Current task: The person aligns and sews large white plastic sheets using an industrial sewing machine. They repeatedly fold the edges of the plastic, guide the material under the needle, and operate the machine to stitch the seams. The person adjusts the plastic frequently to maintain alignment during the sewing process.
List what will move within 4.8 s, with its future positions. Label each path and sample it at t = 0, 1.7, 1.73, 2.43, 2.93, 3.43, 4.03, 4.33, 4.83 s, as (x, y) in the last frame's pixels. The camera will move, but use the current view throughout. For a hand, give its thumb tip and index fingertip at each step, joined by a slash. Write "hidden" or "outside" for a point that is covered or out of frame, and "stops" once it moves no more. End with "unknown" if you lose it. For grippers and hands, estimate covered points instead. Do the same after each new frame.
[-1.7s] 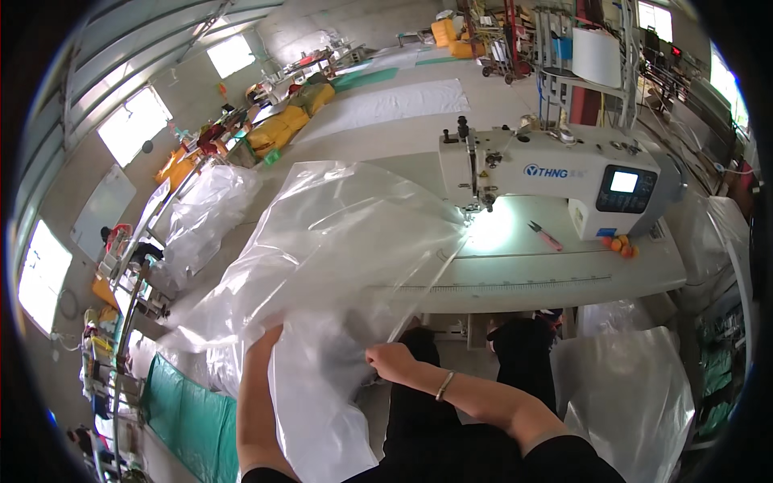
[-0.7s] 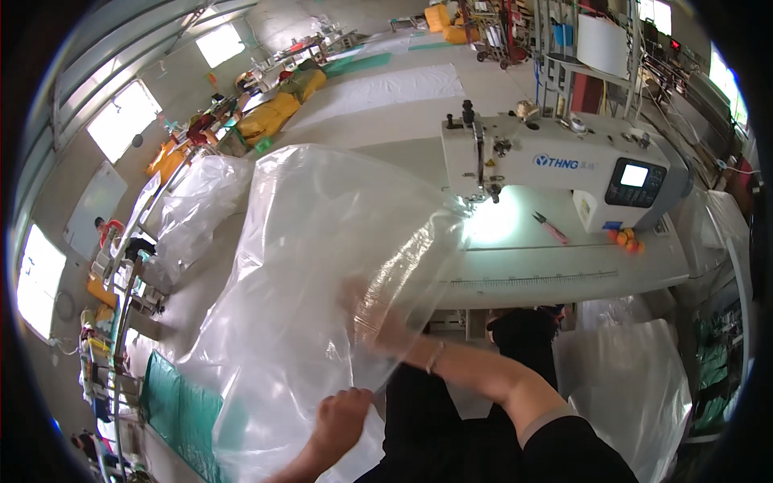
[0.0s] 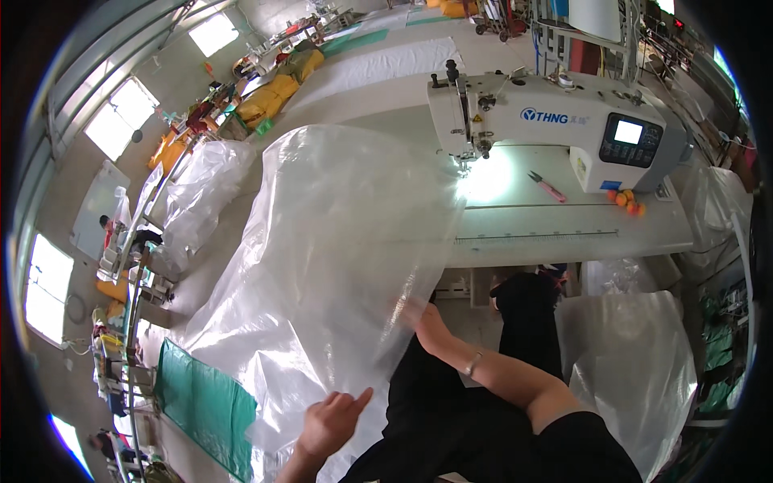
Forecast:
large translucent white plastic sheet: (326, 284) (367, 262) (367, 261) (359, 263) (364, 264) (361, 264) (359, 266) (361, 263) (360, 255)
left hand: (352, 411)/(367, 394) (465, 193)/(465, 189) (465, 193)/(465, 189) (459, 198)/(465, 191) (462, 195)/(469, 184) (469, 198)/(468, 192) (468, 196)/(466, 188) (469, 203)/(467, 195) (461, 200)/(459, 189)
right hand: (402, 307)/(393, 301) (485, 193)/(491, 196) (483, 193)/(488, 195) (472, 196)/(474, 194) (472, 200)/(475, 196) (483, 283)/(486, 258) (478, 230)/(481, 227) (473, 239)/(474, 234) (466, 236)/(468, 222)

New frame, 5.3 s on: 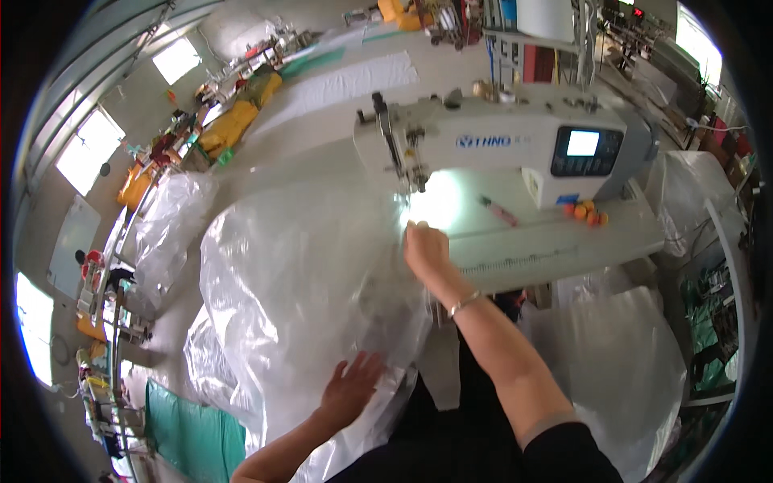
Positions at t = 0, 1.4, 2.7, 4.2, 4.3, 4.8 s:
large translucent white plastic sheet: (312, 308) (318, 348) (309, 314) (307, 300) (309, 302) (298, 302)
left hand: (373, 393)/(381, 367) (404, 408)/(412, 401) (420, 400)/(418, 395) (424, 342)/(426, 336) (429, 343)/(430, 336) (419, 278)/(428, 262)
right hand: (414, 236)/(415, 234) (405, 428)/(409, 421) (424, 221)/(430, 218) (426, 236)/(426, 235) (429, 237)/(429, 234) (434, 285)/(432, 276)

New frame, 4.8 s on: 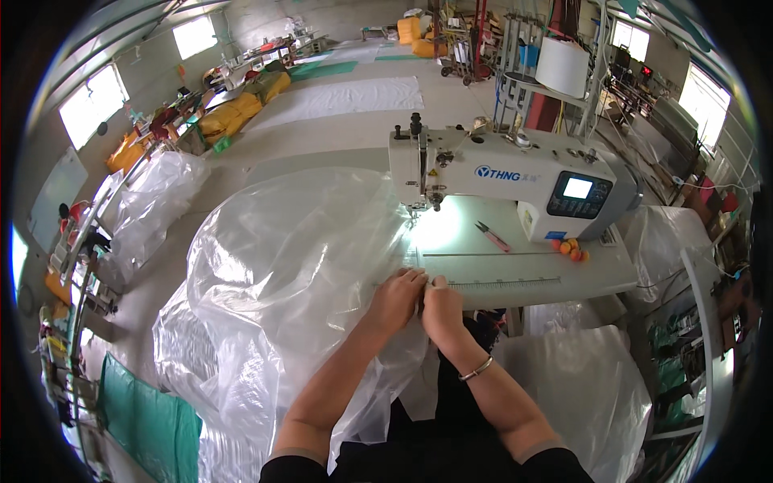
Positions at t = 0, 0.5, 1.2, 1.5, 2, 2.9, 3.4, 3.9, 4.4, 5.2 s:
large translucent white plastic sheet: (296, 296) (300, 279) (302, 270) (306, 276) (305, 293) (312, 305) (314, 299) stops
left hand: (418, 288)/(427, 275) (409, 276)/(416, 265) (396, 214)/(400, 205) (414, 263)/(411, 238) (357, 368)/(353, 316) (395, 363)/(389, 354) (403, 367)/(397, 361) (396, 364)/(390, 350) (399, 362)/(390, 353) (379, 371)/(380, 366)
right hand: (428, 298)/(426, 290) (418, 300)/(414, 285) (414, 245)/(413, 242) (422, 296)/(432, 276) (376, 344)/(381, 341) (423, 374)/(421, 376) (423, 363)/(414, 370) (418, 329)/(410, 320) (419, 361)/(413, 365) (373, 398)/(388, 395)

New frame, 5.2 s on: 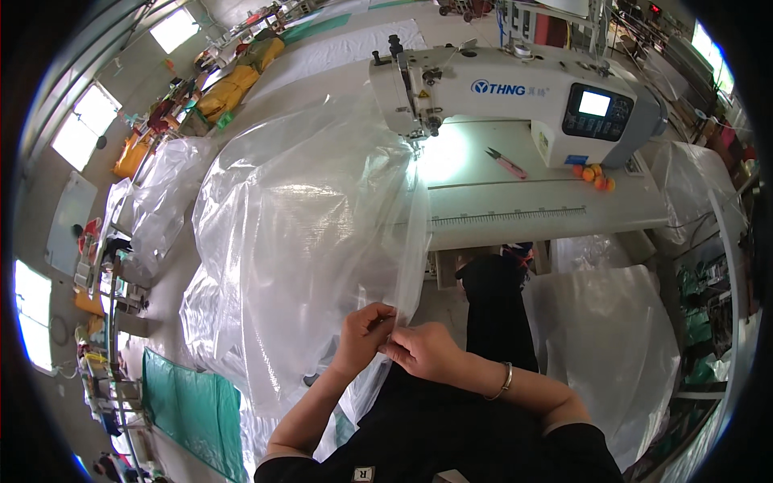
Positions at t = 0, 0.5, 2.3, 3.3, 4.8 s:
large translucent white plastic sheet: (308, 248) (311, 241) (302, 222) (309, 212) (301, 224)
left hand: (391, 321)/(392, 316) (391, 312)/(393, 307) (437, 276)/(442, 268) (419, 207)/(420, 182) (423, 223)/(433, 202)
right hand: (384, 352)/(401, 347) (393, 335)/(400, 322) (433, 224)/(440, 215) (418, 256)/(431, 244) (440, 221)/(439, 215)

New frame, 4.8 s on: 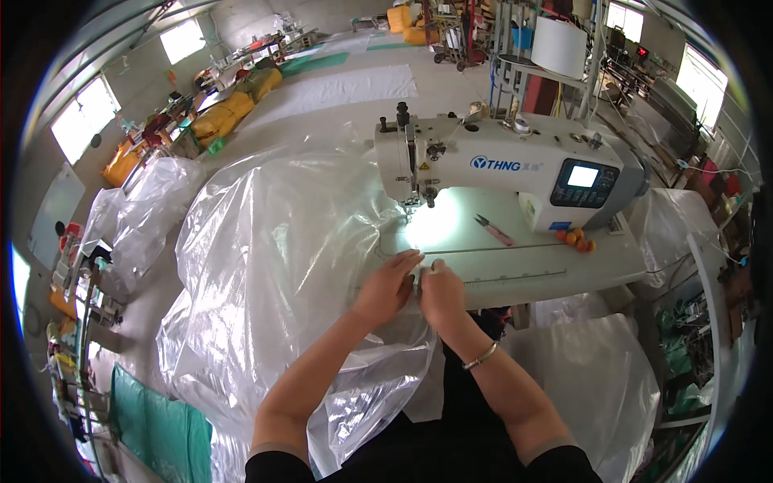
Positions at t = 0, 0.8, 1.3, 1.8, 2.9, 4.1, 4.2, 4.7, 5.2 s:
large translucent white plastic sheet: (292, 278) (291, 265) (291, 272) (294, 278) (302, 314) (265, 301) (258, 296) (239, 287) (260, 285)
left hand: (411, 285)/(422, 266) (393, 240)/(400, 235) (394, 234)/(399, 230) (365, 190)/(364, 180) (377, 363)/(377, 341) (220, 325)/(212, 314) (182, 297)/(175, 286) (272, 367)/(278, 353) (351, 432)/(351, 429)
right hand: (426, 284)/(427, 278) (405, 269)/(408, 256) (406, 262)/(408, 248) (402, 256)/(405, 242) (442, 245)/(443, 238) (348, 394)/(336, 389) (329, 413)/(318, 414) (339, 355)/(329, 334) (313, 277)/(308, 253)

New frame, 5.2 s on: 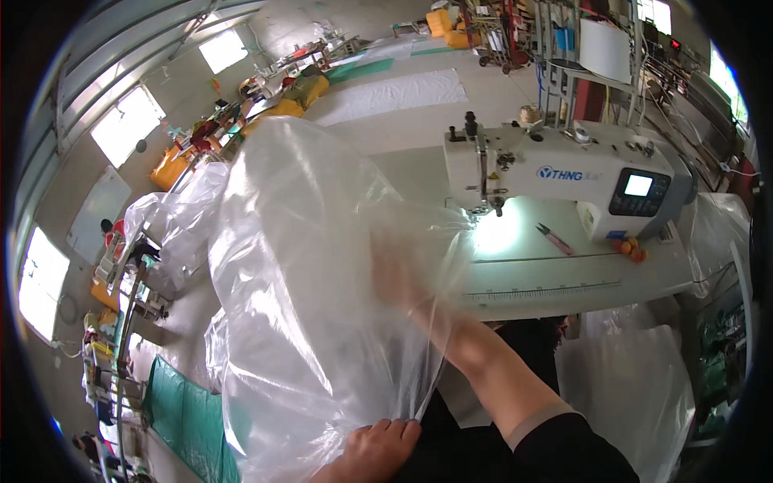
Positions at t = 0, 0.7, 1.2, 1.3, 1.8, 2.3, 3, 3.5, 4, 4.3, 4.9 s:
large translucent white plastic sheet: (326, 290) (346, 312) (352, 327) (354, 329) (353, 325) (355, 315) (343, 311) stops
left hand: (408, 436)/(409, 434) (418, 415)/(411, 397) (445, 439)/(458, 416) (444, 442)/(454, 416) (482, 322)/(483, 297) (477, 253)/(479, 245) (471, 254)/(480, 242) (467, 260)/(477, 246) (473, 262)/(484, 241) (467, 259)/(477, 239) (465, 259)/(476, 244)
right hand: (377, 283)/(374, 259) (429, 370)/(442, 360) (461, 389)/(455, 392) (464, 387)/(452, 394) (468, 392)/(458, 404) (485, 403)/(495, 410) (476, 255)/(488, 249) (485, 257)/(485, 246) (488, 253)/(489, 246) (485, 257)/(485, 252) (481, 273)/(484, 263)

